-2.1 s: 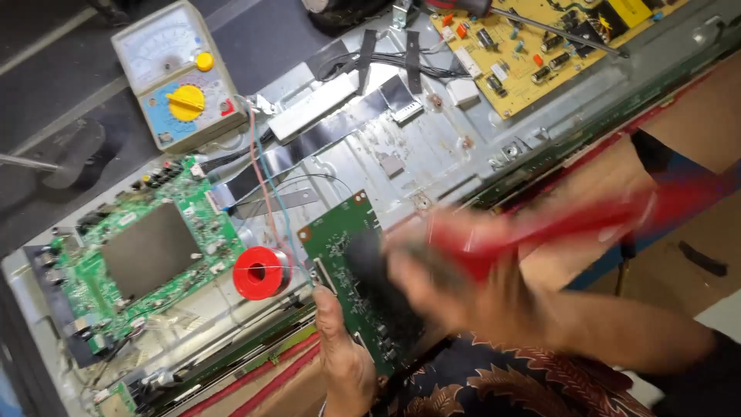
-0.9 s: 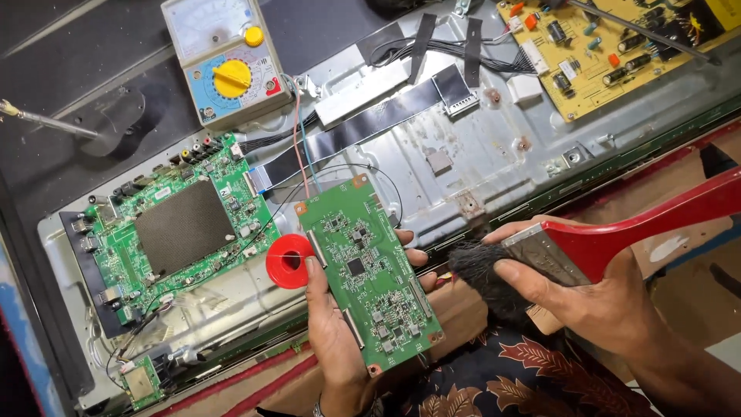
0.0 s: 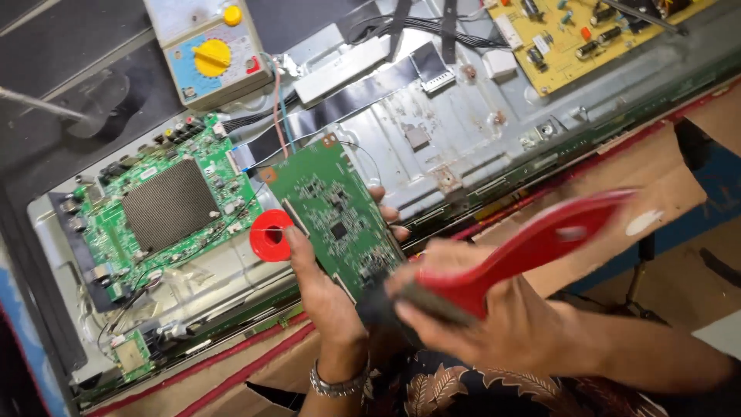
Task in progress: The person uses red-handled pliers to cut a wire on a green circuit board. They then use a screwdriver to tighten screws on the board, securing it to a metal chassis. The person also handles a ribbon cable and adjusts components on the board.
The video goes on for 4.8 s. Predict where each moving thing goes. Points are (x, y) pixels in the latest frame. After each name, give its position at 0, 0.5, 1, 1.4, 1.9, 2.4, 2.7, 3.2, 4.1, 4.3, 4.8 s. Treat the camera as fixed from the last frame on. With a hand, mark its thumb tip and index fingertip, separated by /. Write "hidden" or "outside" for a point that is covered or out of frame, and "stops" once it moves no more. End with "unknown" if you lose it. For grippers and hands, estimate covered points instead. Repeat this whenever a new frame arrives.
small green circuit board: (338, 229) (378, 240) (377, 249) (374, 275) (369, 276) (360, 277) (364, 285) (373, 290) (355, 268) (345, 268) (296, 257)
red-handled paintbrush: (469, 284) (475, 317) outside (464, 234) (472, 371) (489, 413) (488, 400) (477, 401) outside (445, 314) (461, 318)
left hand: (292, 231)/(359, 191) (336, 211)/(408, 210) (333, 220)/(388, 207) (328, 236)/(402, 238) (326, 244)/(393, 245) (307, 245)/(361, 232) (315, 253)/(370, 237) (332, 262)/(400, 285) (305, 254)/(380, 237) (290, 258)/(347, 231) (242, 264)/(311, 207)
right hand: (412, 297)/(399, 287) (412, 274)/(385, 279) (417, 371)/(392, 365) (402, 269)/(379, 249) (397, 309)/(372, 309) (423, 329)/(397, 350) (407, 348)/(405, 343) (402, 319)/(386, 341) (405, 361)/(390, 362) (377, 303)/(367, 292) (396, 310)/(370, 338)

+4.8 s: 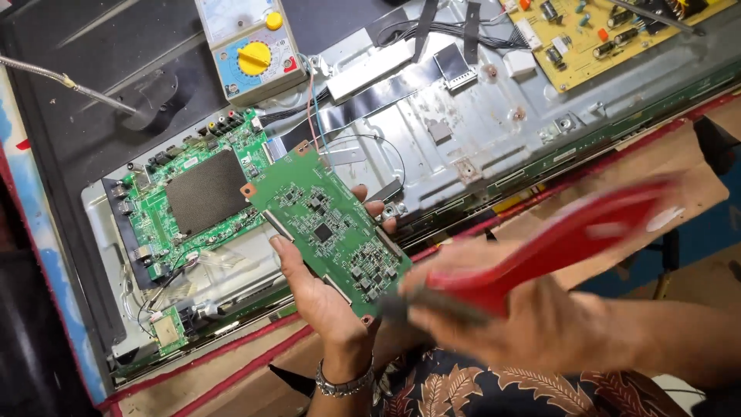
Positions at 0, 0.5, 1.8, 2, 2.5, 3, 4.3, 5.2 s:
small green circuit board: (329, 235) (312, 226) (332, 234) (398, 258) (389, 255) (380, 234) (344, 236) (544, 76)
red-handled paintbrush: (486, 284) (520, 235) (504, 264) (478, 182) (493, 228) (492, 266) (708, 26) outside
left hand: (280, 239)/(344, 190) (260, 232)/(313, 181) (285, 235)/(342, 188) (344, 256)/(387, 219) (352, 255)/(391, 228) (351, 244)/(410, 208) (349, 214)/(374, 223) (421, 61)/(427, 34)
right hand: (423, 282)/(404, 293) (497, 249)/(452, 268) (448, 282)/(413, 286) (446, 198)/(405, 219) (447, 215)/(429, 228) (468, 262)/(433, 245) (714, 58)/(732, 27) (568, 89)/(551, 69)

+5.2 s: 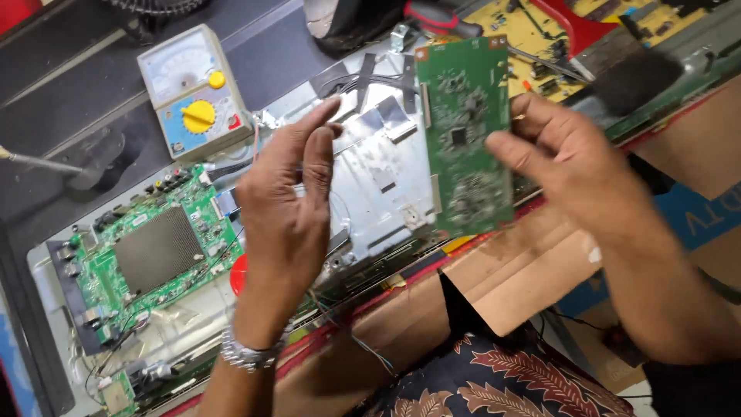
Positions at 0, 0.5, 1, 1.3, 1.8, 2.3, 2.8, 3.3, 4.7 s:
small green circuit board: (467, 136) (419, 172) (389, 180) (385, 180) (402, 176) (405, 177) (406, 179) (403, 178) (407, 159)
left hand: (331, 146)/(344, 113) (304, 225)/(306, 219) (322, 233)/(299, 241) (329, 235)/(310, 207) (326, 191)/(322, 185) (328, 193)/(320, 180) (328, 184)/(311, 186) (324, 189)/(320, 186) (331, 177)/(321, 185)
right hand: (489, 148)/(473, 129) (409, 175)/(380, 136) (409, 204)/(354, 147) (405, 202)/(358, 142) (421, 204)/(378, 142) (422, 204)/(381, 143) (425, 206)/(382, 144) (423, 205)/(378, 143) (425, 190)/(384, 118)

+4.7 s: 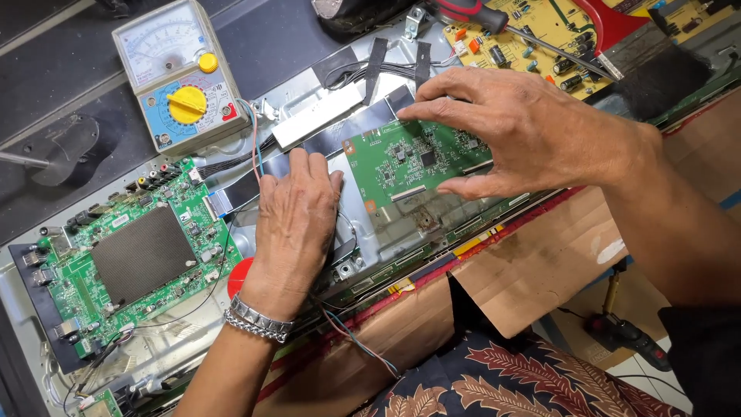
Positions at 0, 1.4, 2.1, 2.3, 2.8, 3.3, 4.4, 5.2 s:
small green circuit board: (428, 159) (504, 121) (527, 143) (537, 148) (545, 155) (583, 161) (569, 181) (512, 180)
left hand: (337, 173)/(326, 183) (384, 220)/(414, 182) (386, 252)/(408, 218) (390, 231)/(404, 205) (370, 232)/(393, 223) (447, 351)/(417, 356) (424, 256)/(417, 239) (367, 244)/(353, 218)
right hand: (444, 192)/(406, 114) (505, 166)/(491, 61) (528, 184)/(527, 81) (536, 194)/(538, 89) (544, 201)/(544, 98) (588, 213)/(595, 105) (577, 225)/(578, 127) (522, 218)/(506, 128)

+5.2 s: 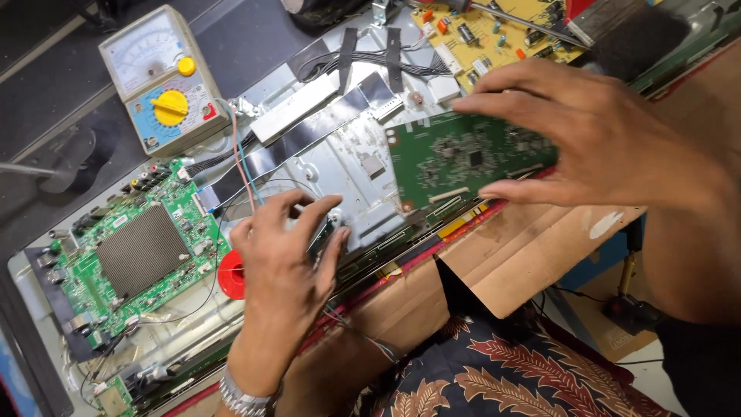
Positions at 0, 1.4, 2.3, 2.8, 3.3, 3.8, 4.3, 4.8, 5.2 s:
small green circuit board: (475, 155) (399, 150) (399, 150) (399, 150) (399, 150) (399, 150) (399, 150) (427, 185) (471, 232)
red and black screwdriver: (469, 3) hidden (274, 182) (270, 206) (266, 192) (307, 190) (562, 10) outside outside
narrow black strip with wires: (321, 240) (302, 236) stops
left hand: (343, 229)/(329, 204) (288, 188)/(282, 165) (320, 217)/(321, 205) (324, 224)/(320, 223) (329, 227)/(322, 215) (327, 231)/(317, 230) (321, 157)/(312, 134) (391, 167)/(388, 161) (426, 122)/(425, 83)

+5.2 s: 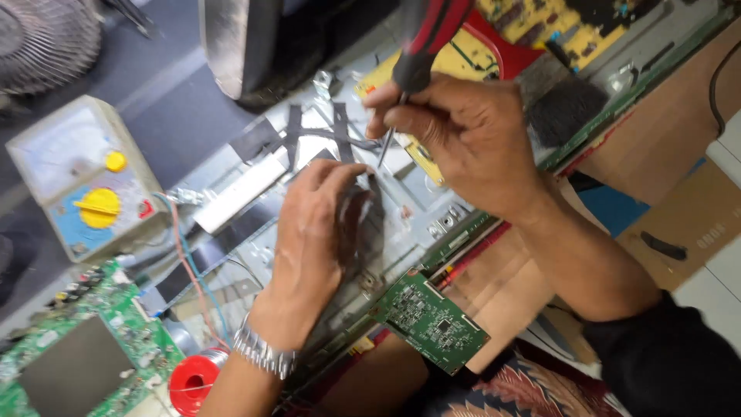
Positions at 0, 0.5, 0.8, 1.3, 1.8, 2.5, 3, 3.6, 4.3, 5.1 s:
small green circuit board: (433, 322) (447, 349) (469, 377) (275, 206) (249, 218) (249, 218) (249, 218) (249, 218) (249, 218) (236, 238)
red and black screwdriver: (406, 88) (652, 118) (692, 78) (430, 89) (393, 93) (384, 100) (376, 108) (363, 110) (382, 109) (294, 145)
left hand: (375, 207)/(369, 168) (469, 395)/(477, 340) (489, 406)/(482, 354) (298, 232)/(272, 154) (377, 169)/(373, 162) (372, 165)/(371, 165) (371, 165)/(373, 170) (369, 169)/(368, 171) (362, 186)/(366, 165) (193, 257)/(188, 237)
right hand: (391, 113)/(377, 99) (713, 118)/(710, 92) (609, 126)/(573, 104) (408, 121)/(391, 106) (373, 122)/(360, 107) (360, 127)/(351, 110) (356, 140)/(358, 109) (351, 135)/(340, 116) (351, 145)/(358, 129) (300, 222)/(279, 158)

